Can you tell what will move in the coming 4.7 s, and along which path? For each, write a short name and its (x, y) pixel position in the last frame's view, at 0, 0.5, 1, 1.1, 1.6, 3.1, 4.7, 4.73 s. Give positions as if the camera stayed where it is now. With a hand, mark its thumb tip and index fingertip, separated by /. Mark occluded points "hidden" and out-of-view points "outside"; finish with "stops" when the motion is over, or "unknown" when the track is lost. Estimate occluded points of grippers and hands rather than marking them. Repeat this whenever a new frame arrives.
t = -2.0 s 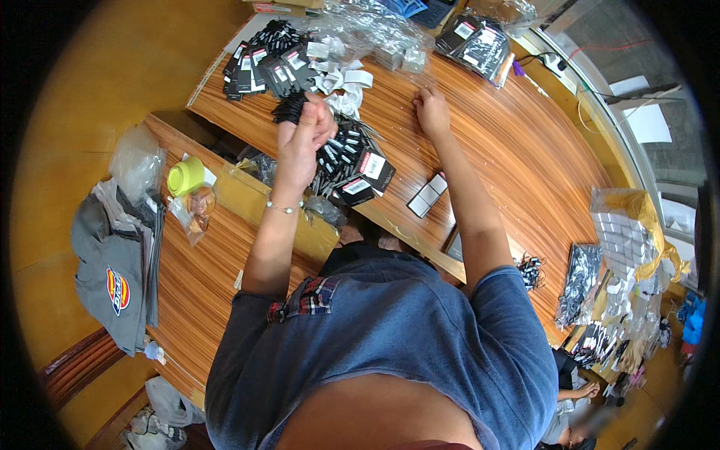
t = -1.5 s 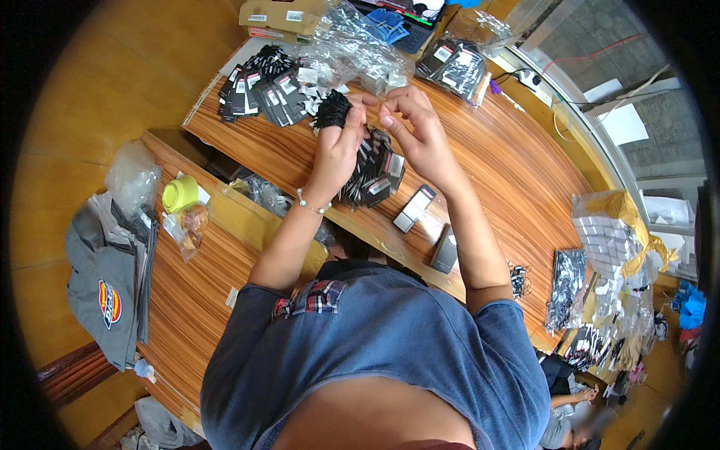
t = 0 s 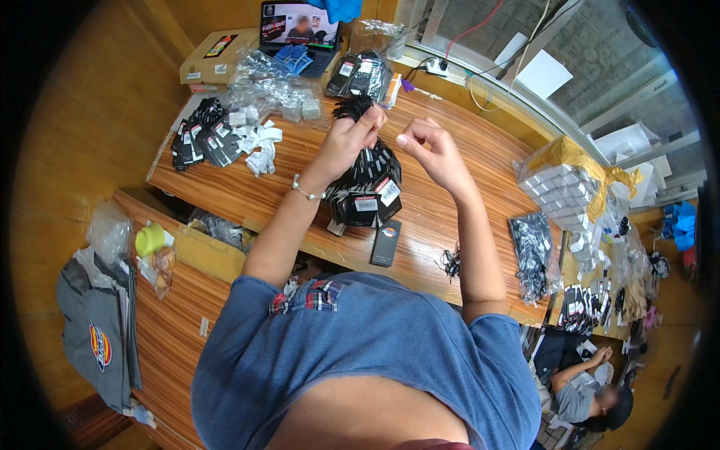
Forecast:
bundle of black hang tags with strings: (367, 178) (370, 176) (381, 148) (386, 149) (378, 148) (354, 158) stops
thin yellow rubber band: (390, 129) (399, 114) (406, 94) (409, 88) hidden hidden (357, 133) (359, 134)
left hand: (375, 109)/(379, 128) (382, 105)/(395, 116) (407, 83)/(397, 79) (409, 77)/(399, 73) (417, 86)/(400, 97) (313, 89)/(323, 85) (342, 147)/(322, 142) (344, 147)/(324, 143)
right hand: (398, 139)/(410, 147) (422, 116)/(410, 101) (391, 104)/(395, 73) (393, 103)/(393, 79) (388, 108)/(380, 97) (351, 110)/(351, 122) (379, 116)/(371, 115) (382, 115)/(374, 113)

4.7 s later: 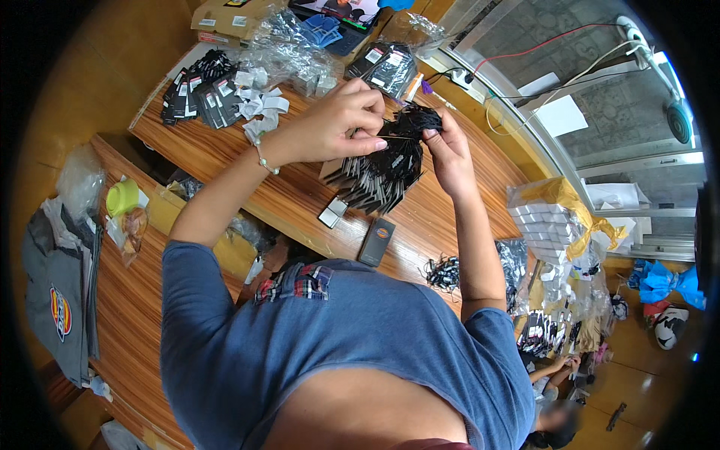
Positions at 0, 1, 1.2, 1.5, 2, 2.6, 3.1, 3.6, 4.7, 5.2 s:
bundle of black hang tags with strings: (386, 164) (395, 154) (393, 150) (394, 145) stops
thin yellow rubber band: (396, 137) hidden hidden hidden hidden (405, 113) stops
left hand: (378, 148)/(357, 137) (419, 124)/(399, 118) (418, 122)/(397, 115) (414, 122)/(397, 117) (414, 120)/(397, 110) (411, 121)/(391, 108) (412, 123)/(396, 115) (411, 120)/(396, 113) (405, 103)/(405, 111) (408, 113)/(401, 114)
right hand: (424, 124)/(415, 119) (431, 107)/(428, 106) (430, 104)/(427, 105) (416, 106)/(413, 103) (412, 104)/(414, 97) (417, 109)/(418, 95) (417, 100)/(418, 96) (422, 95)/(421, 99) (419, 103)/(418, 103) (417, 104)/(415, 103)

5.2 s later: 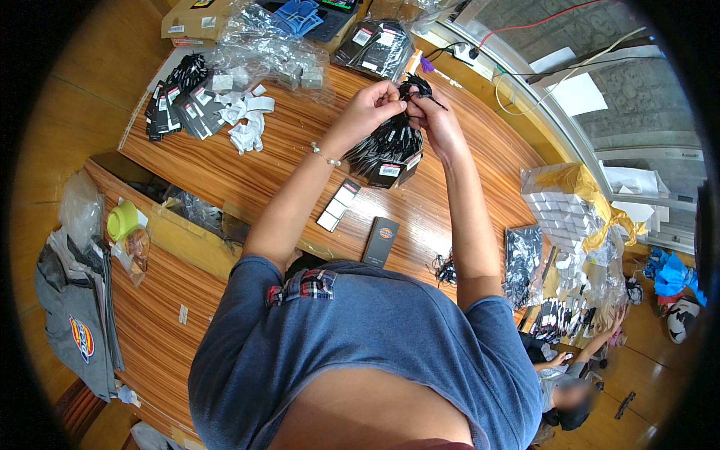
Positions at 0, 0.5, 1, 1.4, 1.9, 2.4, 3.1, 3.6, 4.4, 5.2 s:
left hand: (404, 105)/(395, 108) (394, 94)/(395, 103) (396, 94)/(398, 102) (401, 104)/(402, 107) (401, 97)/(404, 106) (397, 100)/(385, 112) (390, 97)/(400, 84) (400, 102)/(397, 87) (410, 116)/(409, 102) (409, 119)/(408, 110)
right hand: (414, 93)/(411, 93) (417, 91)/(415, 95) (415, 92)/(416, 99) (417, 91)/(421, 101) (416, 90)/(411, 97) (429, 85)/(420, 96) (426, 91)/(422, 103) (421, 97)/(418, 110) (454, 95)/(456, 87) (417, 117)/(425, 116)

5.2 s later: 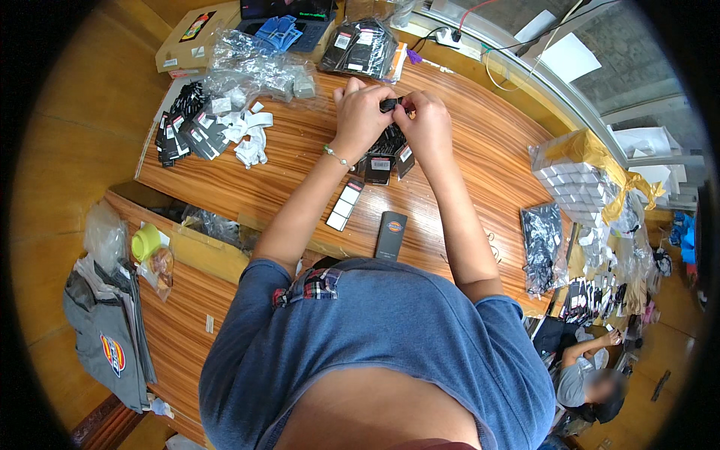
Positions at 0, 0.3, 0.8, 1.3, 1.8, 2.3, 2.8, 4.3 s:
bundle of black hang tags with strings: (386, 143) (388, 146) (390, 145) (393, 146) (389, 141) (389, 149) (387, 150) (392, 159)
left hand: (395, 110)/(393, 102) (397, 111)/(396, 104) (400, 114)/(398, 105) (404, 114)/(400, 104) (388, 108)/(386, 106) (383, 126)/(396, 115) (380, 126)/(397, 120) (387, 138)/(398, 137)
right hand: (401, 107)/(410, 105) (406, 109)/(411, 107) (406, 110)/(409, 110) (436, 99)/(434, 103) (433, 100)/(430, 106) (423, 95)/(421, 104) (415, 102)/(402, 108) (419, 110)/(418, 121)

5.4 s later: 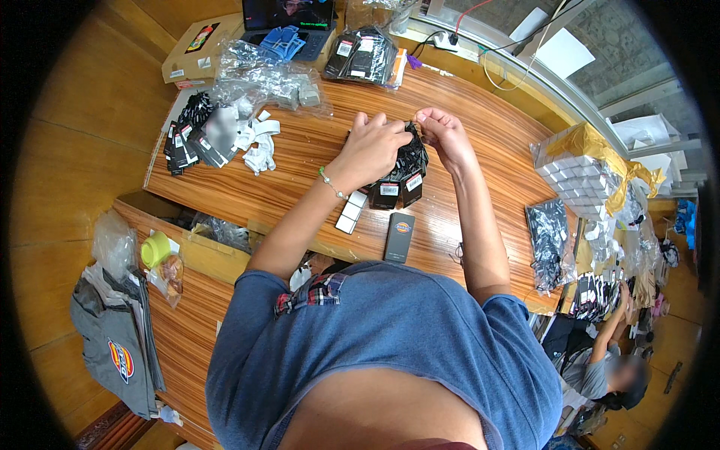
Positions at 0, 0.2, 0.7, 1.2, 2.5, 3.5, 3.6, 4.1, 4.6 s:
bundle of black hang tags with strings: (399, 165) (398, 164) (398, 161) (398, 161) (387, 149) (391, 152) (391, 153) (393, 152) (395, 145)
thin yellow rubber band: (414, 123) (411, 121) (410, 118) (408, 119) (418, 128) (398, 111) (394, 110) (403, 115) (408, 112)
left hand: (393, 145)/(403, 141) (391, 142)/(402, 133) (388, 138)/(403, 114) (388, 136)/(397, 110) (376, 123)/(370, 106) (384, 97)/(379, 93) (386, 94)/(379, 90) (389, 94)/(380, 94) (390, 97)/(381, 98)
right hand: (421, 116)/(416, 119) (420, 117)/(415, 120) (417, 119)/(411, 120) (416, 119)/(410, 119) (425, 115)/(418, 118) (408, 114)/(423, 125) (402, 112)/(421, 123) (417, 102)/(415, 119) (423, 105)/(416, 98)

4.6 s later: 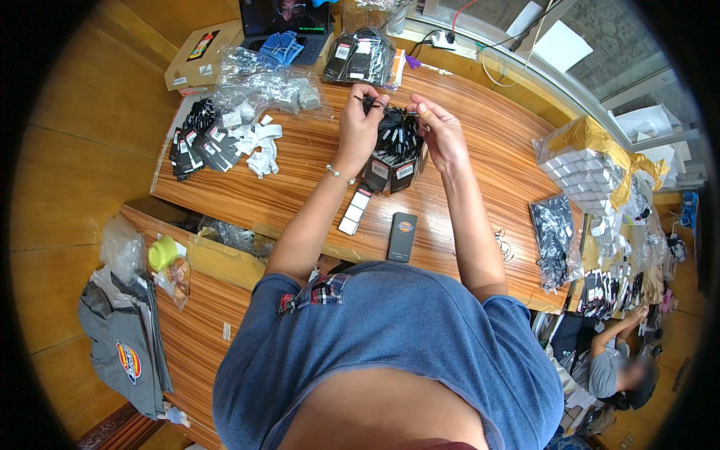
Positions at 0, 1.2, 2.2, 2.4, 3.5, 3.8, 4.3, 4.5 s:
bundle of black hang tags with strings: (394, 144) (387, 139) (385, 152) (385, 152) (393, 158) stops
thin yellow rubber band: (405, 111) (401, 109) hidden hidden (390, 136) (392, 134) (388, 136) (386, 137)
left hand: (387, 97)/(378, 99) (427, 81)/(426, 73) (377, 122)/(383, 116) (378, 125)/(382, 119) (374, 146)/(364, 142) (374, 144)/(367, 140) (382, 145)/(376, 137) (382, 148)/(377, 139)
right hand: (419, 104)/(413, 97) (392, 115)/(396, 105) (387, 124)/(390, 116) (389, 127)/(390, 118) (408, 125)/(403, 110) (417, 116)/(412, 100) (417, 125)/(411, 105) (413, 132)/(406, 109)

